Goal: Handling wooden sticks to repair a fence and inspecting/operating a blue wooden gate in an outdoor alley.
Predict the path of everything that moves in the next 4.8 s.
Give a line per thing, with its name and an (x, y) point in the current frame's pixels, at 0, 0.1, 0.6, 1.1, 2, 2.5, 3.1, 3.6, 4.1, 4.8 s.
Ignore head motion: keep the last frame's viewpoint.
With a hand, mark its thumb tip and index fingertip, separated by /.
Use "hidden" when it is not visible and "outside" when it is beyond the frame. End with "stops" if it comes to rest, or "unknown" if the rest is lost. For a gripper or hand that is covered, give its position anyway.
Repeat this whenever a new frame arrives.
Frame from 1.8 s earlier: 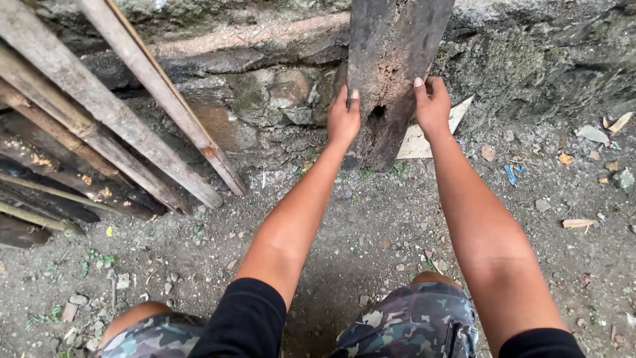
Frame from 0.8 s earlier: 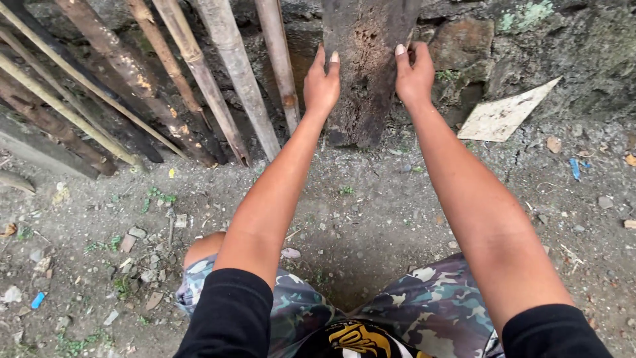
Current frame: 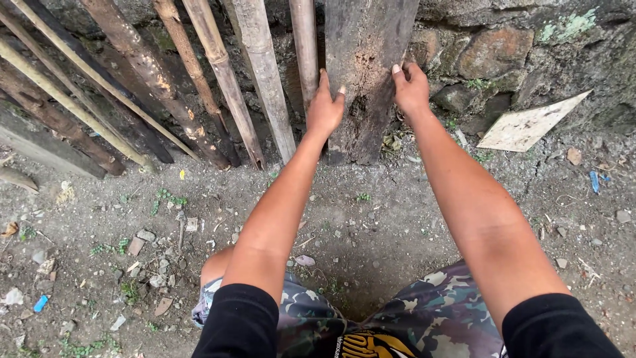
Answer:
white broken tile piece: (527, 126) (527, 126) (527, 126) (527, 126) (527, 126) (547, 128) (529, 129) (534, 134) (530, 140) (453, 137)
left hand: (342, 90)/(319, 68) (343, 95)/(318, 68) (345, 95)/(325, 74) (369, 92)/(365, 91) (492, 130)/(484, 129) (536, 131)/(526, 130) (501, 152)/(500, 154) (489, 169)/(480, 166) (485, 164)/(477, 160) (440, 153)/(422, 142)
right hand: (394, 68)/(394, 69) (393, 67)/(393, 68) (388, 74)/(398, 60) (406, 71)/(408, 85) (524, 123)/(524, 129) (570, 112)/(583, 110) (573, 99)/(589, 96) (579, 109)/(584, 110) (563, 119)/(575, 120) (489, 111)/(497, 110)

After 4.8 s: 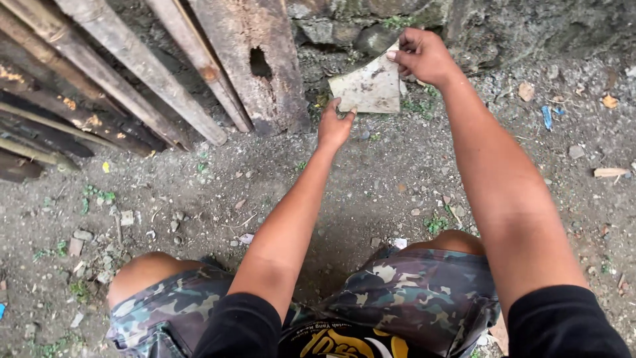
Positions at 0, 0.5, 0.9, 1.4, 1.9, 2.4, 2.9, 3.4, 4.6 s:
white broken tile piece: (371, 87) (342, 87) (342, 85) (338, 82) (333, 84) (339, 70) stops
left hand: (354, 109)/(337, 97) (336, 109)/(320, 100) (330, 106)/(316, 97) (326, 99)/(312, 90) (311, 95)/(301, 87) (291, 84)/(283, 78) (275, 85)/(274, 87) (228, 40)/(230, 53) unknown
right hand: (389, 55)/(398, 53) (363, 65)/(366, 63) (363, 63)/(364, 56) (358, 66)/(364, 54) (346, 65)/(348, 65) (315, 63)/(317, 66) (287, 57)/(292, 58) outside/(252, 14) unknown

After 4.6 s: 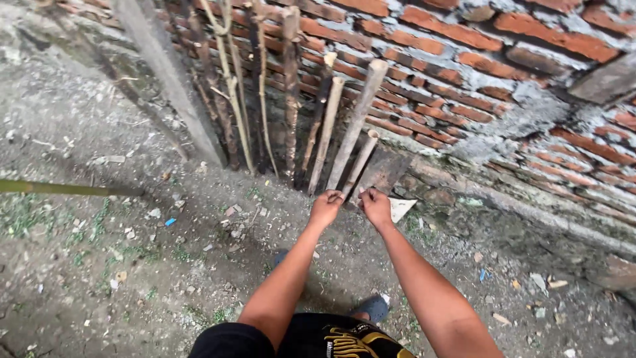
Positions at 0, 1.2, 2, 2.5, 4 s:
long gray wooden plank: (169, 75) (169, 75) (169, 75) (169, 75) (187, 30)
left hand: (343, 196)/(342, 194) (236, 155)/(238, 154) (191, 100)/(193, 101) (152, 72)/(156, 73) outside
right hand: (361, 190)/(360, 199) (274, 125)/(274, 136) (216, 70)/(217, 80) (187, 52)/(191, 57) outside

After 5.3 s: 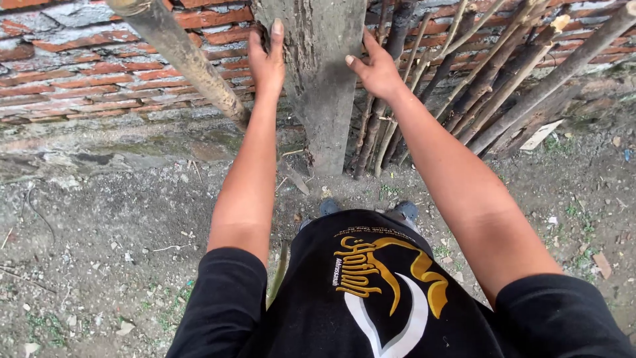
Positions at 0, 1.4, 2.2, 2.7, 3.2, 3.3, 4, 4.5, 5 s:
long gray wooden plank: (320, 65) (306, 30) stops
thin dark stick: (366, 114) (373, 86) (367, 44) (376, 34) (379, 23) stops
pale forked branch: (421, 66) (421, 66) (421, 66) (428, 63) (442, 60) (443, 55) (447, 65) (466, 62) (454, 69)
left hand: (278, 29)/(273, 31) (393, 36)/(388, 27) (374, 43)/(367, 33) (401, 60)/(391, 47) (451, 20)/outside (455, 19)/outside (466, 17)/(454, 22) (492, 8)/(484, 12) (478, 21)/(470, 24)
right hand: (348, 59)/(362, 23) outside (379, 42)/(384, 21) (465, 33)/(462, 45) (501, 3)/outside (495, 5)/outside (502, 18)/(502, 20) (544, 3)/(543, 9) (528, 16)/(533, 24)

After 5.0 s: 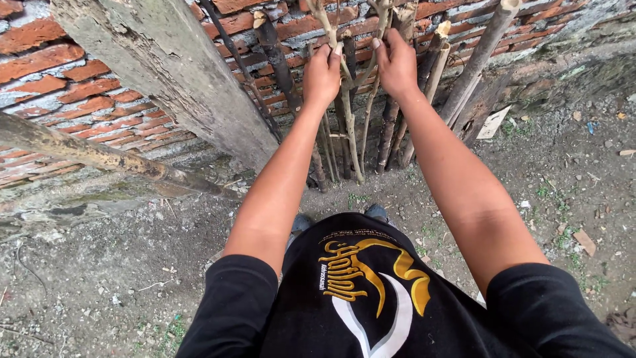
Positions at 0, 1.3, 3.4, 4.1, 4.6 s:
thick brown branch with bark: (392, 107) (392, 107) hidden (403, 75) (403, 75)
left hand: (338, 49)/(336, 51) (335, 58)/(325, 45) (420, 69)/(414, 66) (421, 79)/(415, 75) (443, 97)/(437, 94)
right hand: (376, 39)/(384, 45) (380, 54)/(382, 41) unknown

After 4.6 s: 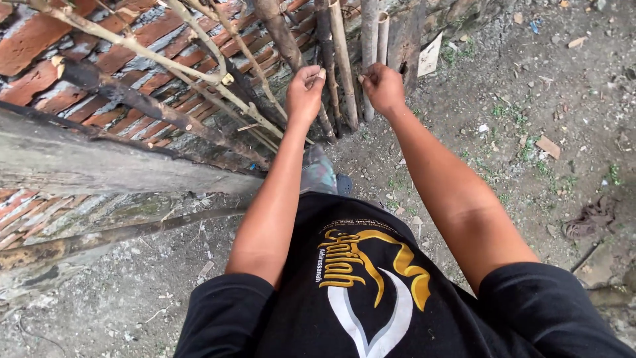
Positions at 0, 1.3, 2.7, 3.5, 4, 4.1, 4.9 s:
thick gray bamboo pole: (370, 40) (370, 40) (370, 8) (380, 43) (366, 7) outside (373, 31)
left hand: (324, 73)/(320, 70) outside outside outside outside outside outside
right hand: (362, 78)/(365, 77) outside outside outside outside outside outside

